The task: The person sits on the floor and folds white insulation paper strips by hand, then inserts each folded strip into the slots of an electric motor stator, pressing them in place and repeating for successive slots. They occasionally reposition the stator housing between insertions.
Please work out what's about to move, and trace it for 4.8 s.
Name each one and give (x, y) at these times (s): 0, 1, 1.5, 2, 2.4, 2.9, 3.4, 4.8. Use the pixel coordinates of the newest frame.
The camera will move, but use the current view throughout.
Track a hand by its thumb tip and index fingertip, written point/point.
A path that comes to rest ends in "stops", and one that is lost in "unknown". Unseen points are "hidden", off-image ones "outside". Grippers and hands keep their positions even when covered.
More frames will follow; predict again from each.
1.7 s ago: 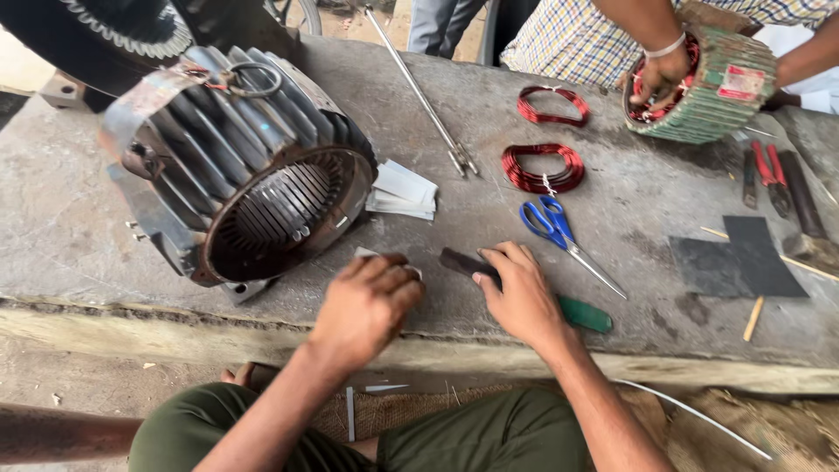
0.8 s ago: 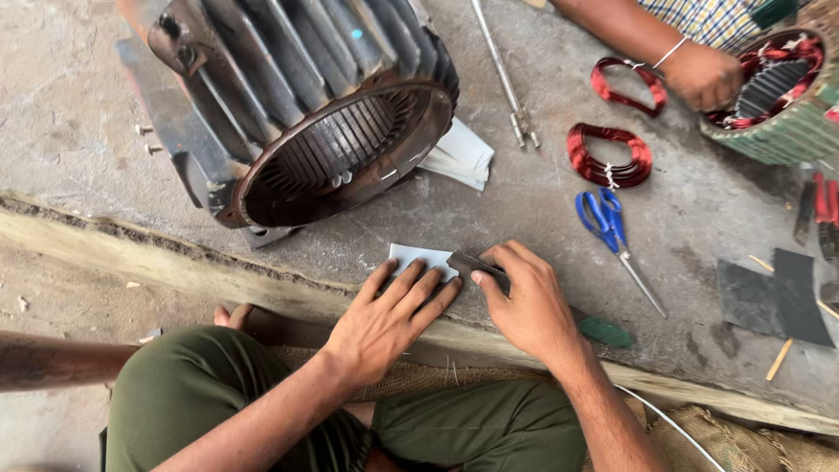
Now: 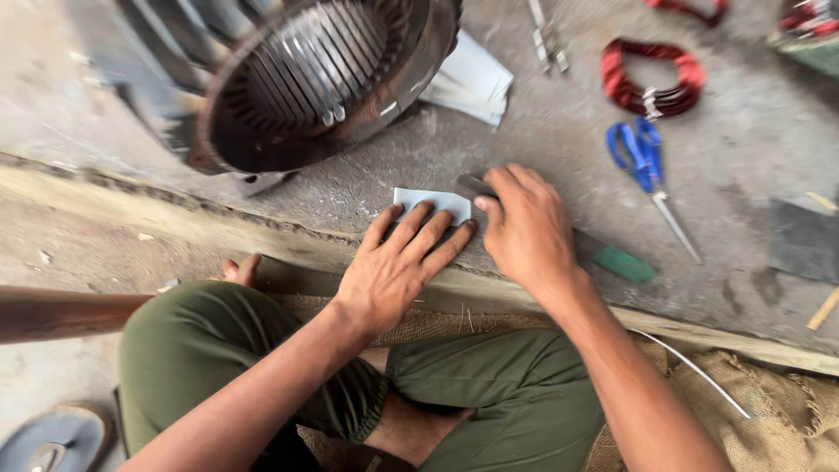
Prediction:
flat metal blade with green handle: (566, 236) (589, 237) (582, 262) (570, 241) (598, 244) (587, 245) (588, 224) (548, 230)
white insulation paper strip: (433, 205) (454, 198) (449, 205) (451, 220) (442, 220) (416, 225) (400, 202) (421, 215)
left hand: (412, 273)/(467, 223) (432, 267)/(470, 223) (423, 283)/(455, 229) (421, 279)/(480, 237) (437, 279)/(455, 254) (364, 258)/(411, 229) (425, 272)/(434, 222) (432, 270)/(440, 228)
right hand: (486, 201)/(490, 191) (509, 213)/(510, 199) (500, 232)/(503, 213) (503, 209)/(506, 193) (521, 202)/(526, 190) (511, 206)/(516, 197) (506, 197)/(502, 185) (480, 224)/(472, 217)

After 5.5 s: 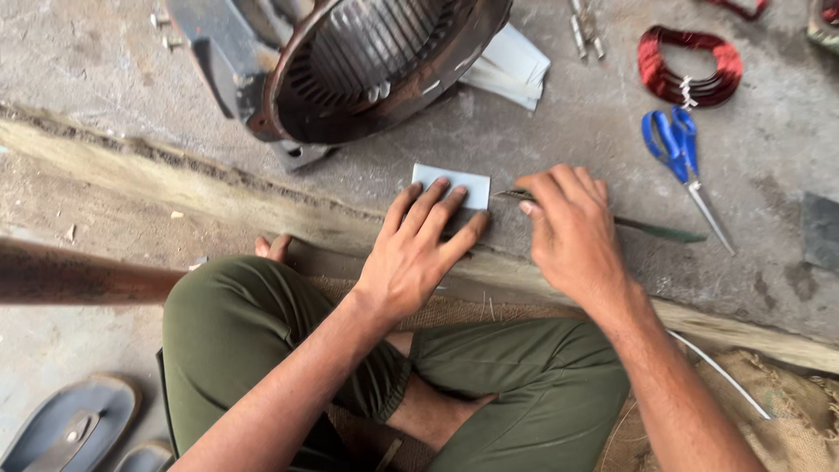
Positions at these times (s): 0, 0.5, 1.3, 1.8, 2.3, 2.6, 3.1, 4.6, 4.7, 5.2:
flat metal blade with green handle: (611, 219) (597, 204) (604, 198) (588, 179) stops
white insulation paper strip: (451, 184) (457, 185) (459, 180) (482, 203) (461, 258) (447, 234) (463, 253) (455, 113) (458, 114) (476, 107)
left hand: (447, 245)/(480, 213) (447, 250)/(488, 206) (454, 243)/(489, 201) (455, 228)/(462, 205) (437, 228)/(437, 214) (433, 238)/(440, 218) (443, 256)/(452, 241) (388, 173)/(374, 149) (387, 172)/(372, 149) (397, 174)/(385, 154)
right hand: (527, 205)/(518, 188) (507, 197)/(509, 183) (508, 158)/(513, 138) (504, 215)/(501, 196) (488, 234)/(486, 231) (459, 240)/(462, 236) (459, 266)/(448, 235) (439, 106)/(443, 71) (441, 100)/(441, 73) (456, 91)/(453, 77)

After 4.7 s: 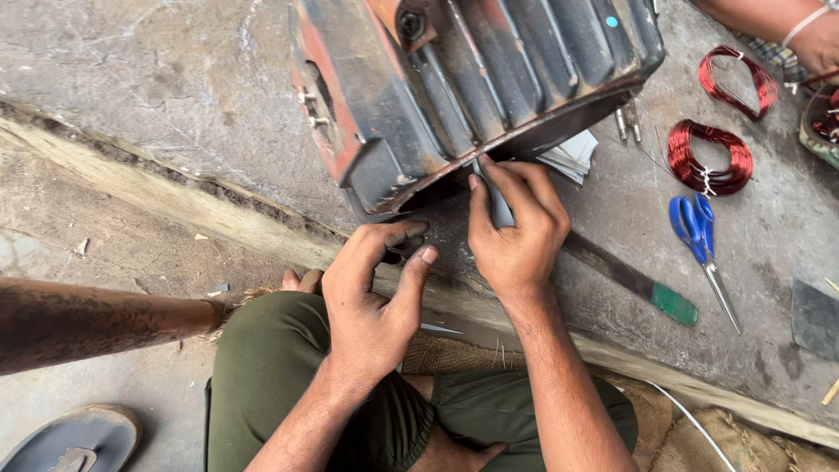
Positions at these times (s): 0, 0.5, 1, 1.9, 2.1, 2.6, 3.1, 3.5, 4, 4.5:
white insulation paper strip: (496, 197) (512, 191) (503, 191) (471, 169) (465, 170) (456, 164) (456, 175) (462, 168) stops
left hand: (427, 253)/(415, 229) (436, 254)/(425, 233) (439, 261)/(431, 238) (422, 267)/(417, 250) (419, 270)/(412, 253) (411, 276)/(405, 256) (406, 269)/(400, 252) (418, 271)/(412, 249) stops
right hand: (479, 180)/(484, 157) (494, 172)/(494, 161) (484, 198)/(498, 185) (469, 184)/(474, 187) (459, 180)/(463, 183) (453, 181)/(459, 186) (448, 193)/(470, 178) (467, 195)/(471, 190) (472, 194)/(472, 175) (476, 221)/(461, 178)

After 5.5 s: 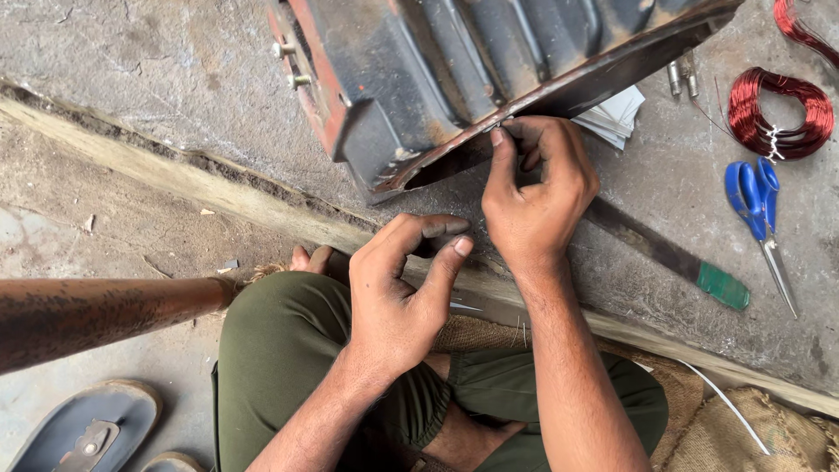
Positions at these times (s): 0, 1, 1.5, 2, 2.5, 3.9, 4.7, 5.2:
white insulation paper strip: (505, 123) hidden hidden hidden hidden hidden (601, 71) (601, 71)
left hand: (462, 246)/(456, 223) (462, 251)/(458, 227) (368, 239)/(374, 222) outside outside outside outside (533, 376)/(549, 333)
right hand: (502, 131)/(511, 127) (504, 179)/(500, 134) (504, 179)/(504, 130) (493, 186)/(499, 142) (481, 202)/(486, 167) (480, 195)/(484, 168) (488, 181)/(491, 151) (619, 85)/(635, 73)

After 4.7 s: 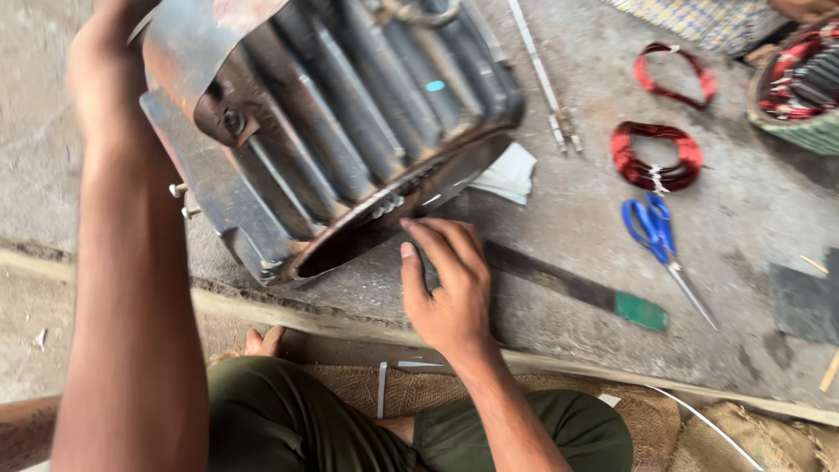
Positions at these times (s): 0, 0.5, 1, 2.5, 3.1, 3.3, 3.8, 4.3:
white insulation paper strip: hidden hidden (504, 161) (485, 331) (455, 426) (444, 422) (450, 424) (455, 433)
left hand: outside (481, 427)/(488, 380) (482, 400)/(481, 364) (458, 375)/(453, 335) (459, 390)/(458, 378) (459, 385)/(456, 378) (457, 389)/(459, 379) (462, 399)/(467, 385)
right hand: (409, 245)/(407, 219) (500, 152)/(511, 142) (480, 170)/(504, 125) (505, 353)/(508, 345) (466, 383)/(469, 374) (466, 396)/(472, 385) (461, 406)/(466, 385) (474, 397)/(481, 382)

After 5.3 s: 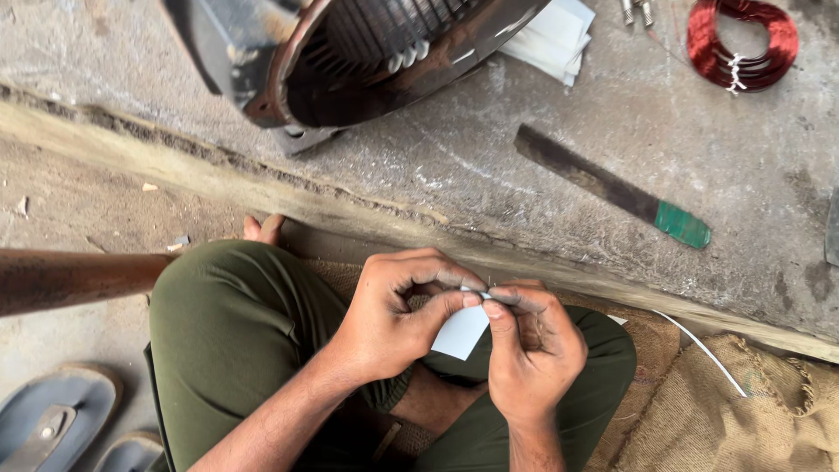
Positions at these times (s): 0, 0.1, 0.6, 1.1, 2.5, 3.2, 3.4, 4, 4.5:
right hand: (496, 302)/(503, 290) (486, 308)/(498, 287) (497, 299)/(502, 294) (493, 308)/(503, 293) (510, 291)/(520, 282) (496, 297)/(508, 291) (496, 297)/(506, 293) (487, 298)/(502, 286) (487, 295)/(497, 293)

